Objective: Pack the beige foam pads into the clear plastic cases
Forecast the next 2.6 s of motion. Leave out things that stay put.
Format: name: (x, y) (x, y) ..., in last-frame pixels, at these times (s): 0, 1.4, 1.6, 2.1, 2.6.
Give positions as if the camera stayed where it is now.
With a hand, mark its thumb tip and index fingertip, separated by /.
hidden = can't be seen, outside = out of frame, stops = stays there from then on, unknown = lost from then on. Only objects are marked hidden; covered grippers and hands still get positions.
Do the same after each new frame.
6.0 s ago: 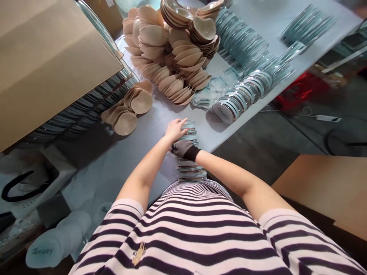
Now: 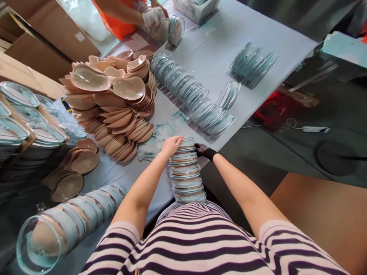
right hand: (195, 148)/(192, 146) (195, 151)/(194, 151) (195, 157)/(194, 156) unknown

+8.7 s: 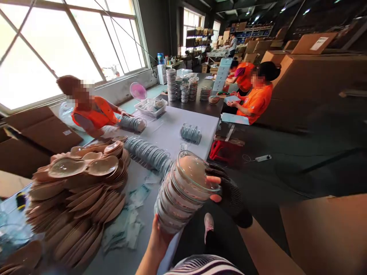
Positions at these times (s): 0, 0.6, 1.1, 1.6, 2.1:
stack of clear cases filled with beige pads: (181, 191) (239, 121) (219, 107) (204, 93) hidden
left hand: (164, 203)/(175, 198) (216, 146)/(224, 146) (209, 123)/(213, 124) (210, 125)/(211, 126) (209, 141)/(209, 143)
right hand: (212, 196)/(205, 179) (247, 125)/(245, 118) (222, 112)/(220, 109) (204, 96)/(202, 94) (177, 111)/(173, 110)

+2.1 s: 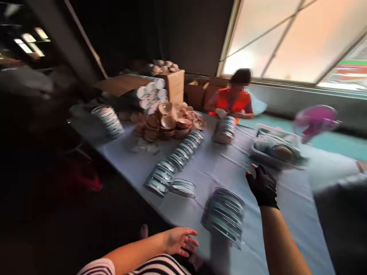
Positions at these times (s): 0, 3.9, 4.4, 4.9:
stack of clear cases filled with beige pads: (109, 121) outside hidden hidden
left hand: (193, 232)/(196, 235) (272, 249)/(277, 255) (237, 229)/(244, 233) (155, 204)/(158, 204)
right hand: (246, 169)/(250, 164) outside unknown

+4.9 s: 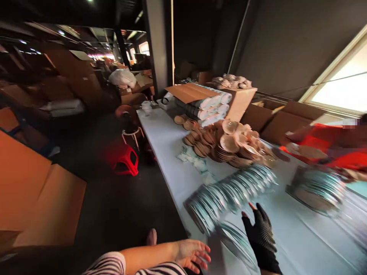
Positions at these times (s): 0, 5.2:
flat brown cardboard sheet: (188, 92) (139, 95)
left hand: (204, 251)/(206, 253) (139, 102)/(139, 101)
right hand: (244, 214)/(248, 205) (152, 108)/(153, 110)

